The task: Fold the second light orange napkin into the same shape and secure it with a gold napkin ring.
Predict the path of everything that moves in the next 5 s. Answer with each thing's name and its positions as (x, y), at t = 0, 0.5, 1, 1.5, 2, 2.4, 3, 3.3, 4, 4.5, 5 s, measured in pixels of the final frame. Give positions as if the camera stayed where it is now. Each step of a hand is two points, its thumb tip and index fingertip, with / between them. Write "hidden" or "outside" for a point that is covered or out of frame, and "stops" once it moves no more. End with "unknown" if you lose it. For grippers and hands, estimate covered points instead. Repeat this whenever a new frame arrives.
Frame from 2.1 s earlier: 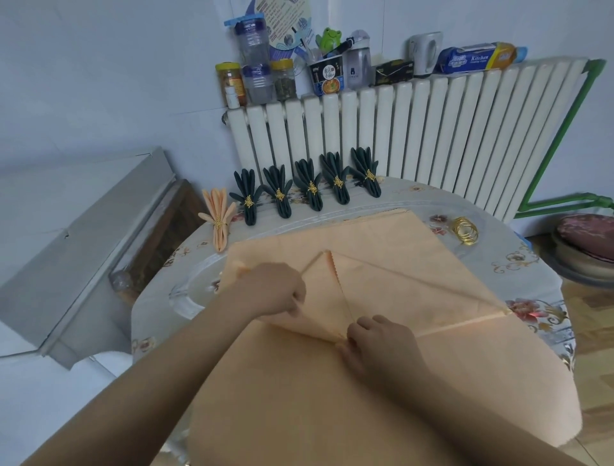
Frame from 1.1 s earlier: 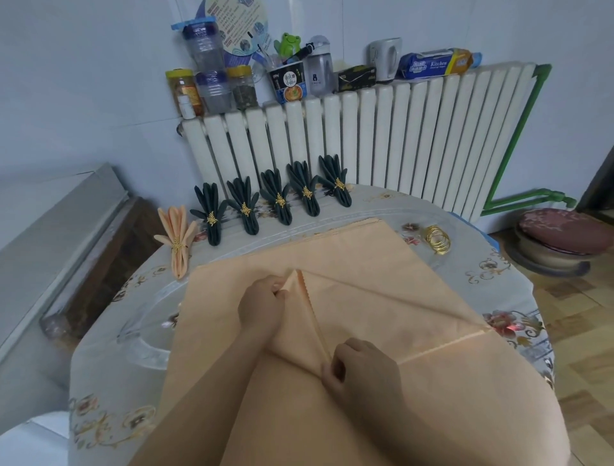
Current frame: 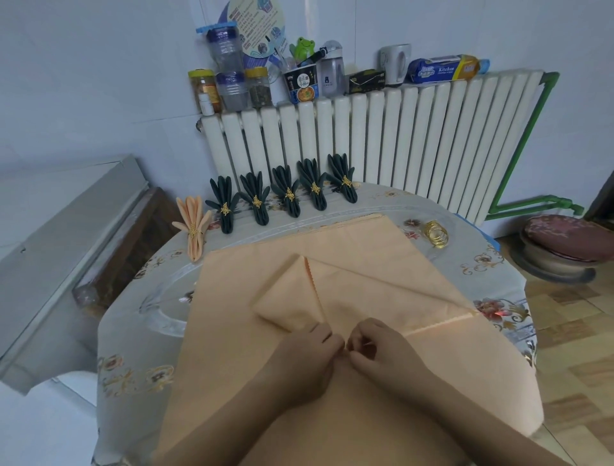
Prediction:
light orange cloth napkin: (336, 301) (342, 302) (333, 299) (316, 297) (314, 298) (308, 300) (317, 289) (314, 296) (326, 349) stops
left hand: (330, 359)/(336, 351) (354, 346)/(344, 341) (353, 334)/(347, 335) (344, 331)/(335, 336) (339, 320)/(345, 310) (333, 318)/(340, 309) (315, 321)/(334, 318) (324, 325)/(336, 322) (324, 344)/(324, 303) (314, 363)/(327, 331) (312, 384)/(313, 371)
right hand: (350, 355)/(359, 354) (373, 347)/(367, 335) (399, 312)/(388, 310) (330, 263)/(326, 265) (324, 259)/(323, 258) (315, 264)/(318, 263) (326, 352)/(328, 341) (342, 344)/(336, 334) (368, 339)/(361, 329) (358, 343)/(354, 336) (362, 375)/(359, 364)

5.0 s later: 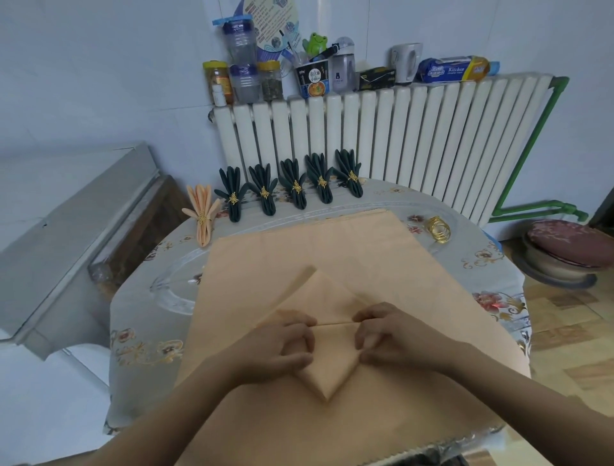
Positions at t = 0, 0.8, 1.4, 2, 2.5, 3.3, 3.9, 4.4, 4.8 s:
light orange cloth napkin: (324, 331) (322, 317) (324, 319) (319, 320) (321, 322) (326, 324) (321, 328) stops
left hand: (313, 359)/(314, 349) (306, 326)/(297, 336) (298, 329)/(316, 313) (294, 325)/(310, 311) (347, 301)/(352, 293) (332, 321)/(336, 314) (328, 329)/(335, 311) (332, 333)/(330, 326) (331, 332)/(328, 301)
right hand: (360, 354)/(358, 345) (364, 325)/(360, 326) (372, 323)/(366, 320) (342, 317)/(346, 317) (343, 313)/(341, 297) (343, 339)/(358, 321) (362, 324)/(357, 324) (353, 318)/(351, 313) (352, 320)/(353, 300)

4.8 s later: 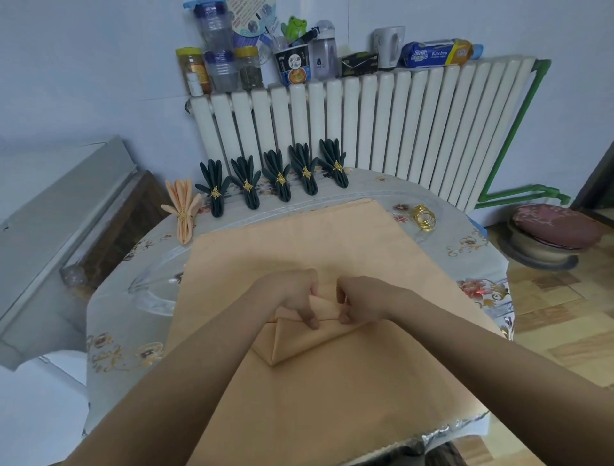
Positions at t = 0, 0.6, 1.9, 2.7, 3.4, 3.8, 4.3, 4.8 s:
light orange cloth napkin: (305, 327) (309, 319) (287, 326) (297, 304) (325, 243) (343, 215) (345, 222) (330, 244)
gold leaf napkin ring: (423, 216) (423, 216) (423, 216) (423, 216) (423, 216) (423, 215) (423, 213) (389, 251)
left hand: (317, 326)/(314, 294) (310, 297)/(307, 291) (278, 327)/(273, 301) (298, 314)/(292, 308) (334, 241)/(326, 241) (351, 212)/(347, 208) (352, 220)/(348, 217) (339, 242)/(339, 240)
right hand: (338, 313)/(339, 293) (343, 312)/(345, 300) (332, 317)/(327, 319) (333, 308)/(335, 310) (361, 247)/(363, 237) (414, 219)/(444, 211) (420, 221)/(438, 213) (377, 259)/(385, 237)

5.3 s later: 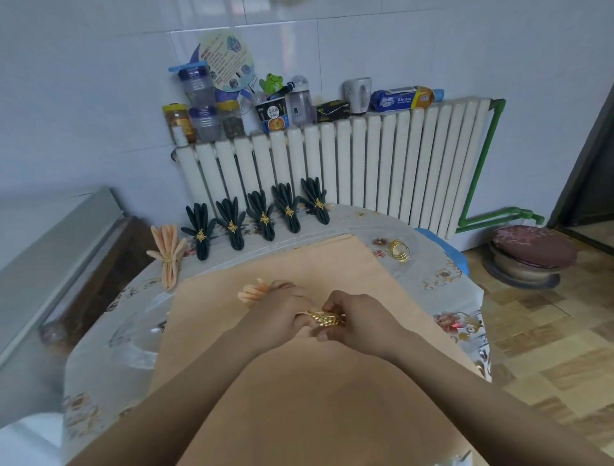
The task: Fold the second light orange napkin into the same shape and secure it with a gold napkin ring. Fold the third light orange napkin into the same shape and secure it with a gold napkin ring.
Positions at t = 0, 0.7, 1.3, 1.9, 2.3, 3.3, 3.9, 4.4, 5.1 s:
light orange cloth napkin: (302, 312) (306, 355) (300, 355) (236, 268) (221, 254) (216, 241) stops
gold leaf napkin ring: (326, 319) (307, 361) (300, 359) (236, 270) (220, 254) (216, 245) stops
light orange cloth napkin: (312, 360) (312, 360) (312, 360) (312, 360) (312, 360) (312, 360) (312, 360) (310, 344) (308, 353)
left hand: (320, 317)/(321, 319) (278, 337)/(271, 347) (282, 339)/(285, 345) (214, 255)/(217, 258) (201, 240)/(206, 243) (214, 252)/(219, 251) (276, 398)/(269, 390) (284, 446)/(271, 438) (262, 374)/(251, 382)
right hand: (315, 334)/(323, 306) (302, 337)/(312, 347) (287, 335)/(293, 339) (235, 250)/(236, 253) (222, 237)/(221, 241) (237, 246)/(237, 245) (311, 366)/(305, 362) (345, 431)/(355, 419) (334, 341)/(341, 347)

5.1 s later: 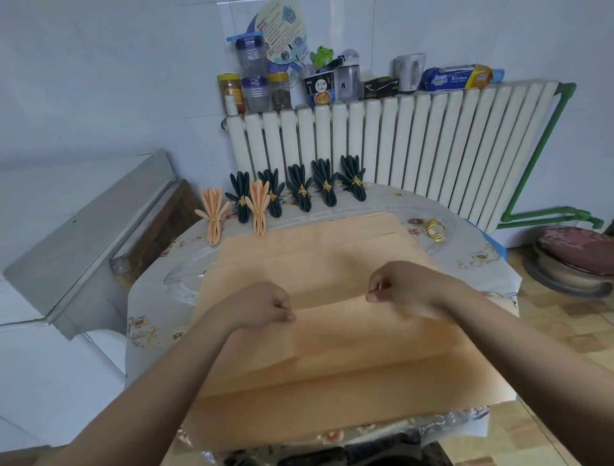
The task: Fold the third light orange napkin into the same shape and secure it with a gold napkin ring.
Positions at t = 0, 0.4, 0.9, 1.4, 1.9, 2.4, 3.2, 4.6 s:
light orange cloth napkin: (331, 322) (329, 311) (323, 317) (325, 328) (327, 340) (325, 334) (335, 341) (347, 323)
left hand: (296, 314)/(286, 318) (309, 307)/(304, 287) (277, 261)/(275, 266) (274, 254)/(273, 257) (272, 264)/(271, 266) (268, 248)/(268, 251) (282, 252)/(283, 254) (334, 288)/(326, 261)
right hand: (365, 294)/(371, 300) (338, 295)/(329, 273) (338, 248)/(337, 249) (327, 246)/(331, 247) (333, 248)/(338, 252) (333, 239)/(334, 241) (356, 247)/(352, 245) (335, 249)/(337, 249)

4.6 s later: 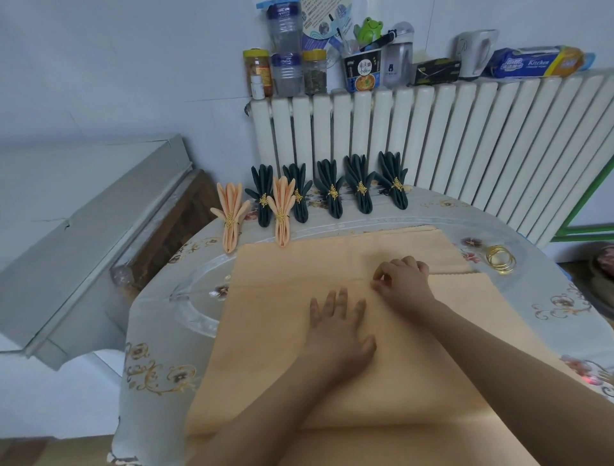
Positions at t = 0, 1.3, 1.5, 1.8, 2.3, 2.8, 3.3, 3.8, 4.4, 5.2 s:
light orange cloth napkin: (369, 341) (366, 345) (374, 351) (376, 352) (373, 354) (362, 360) (367, 351) (368, 352) (380, 355) (381, 355)
left hand: (371, 333)/(361, 294) (364, 398)/(361, 341) (366, 404)/(361, 346) (368, 410)/(365, 347) (364, 389)/(360, 344) (261, 407)/(274, 348) (257, 294)/(265, 281) (272, 297)/(267, 287) (282, 363)/(290, 343) (288, 393)/(293, 350)
right hand: (371, 277)/(374, 277) (372, 378)/(363, 347) (434, 384)/(417, 331) (474, 372)/(479, 330) (375, 402)/(362, 343) (367, 397)/(356, 343) (327, 386)/(326, 368) (332, 378)/(323, 347) (347, 372)/(345, 370) (360, 413)/(363, 411)

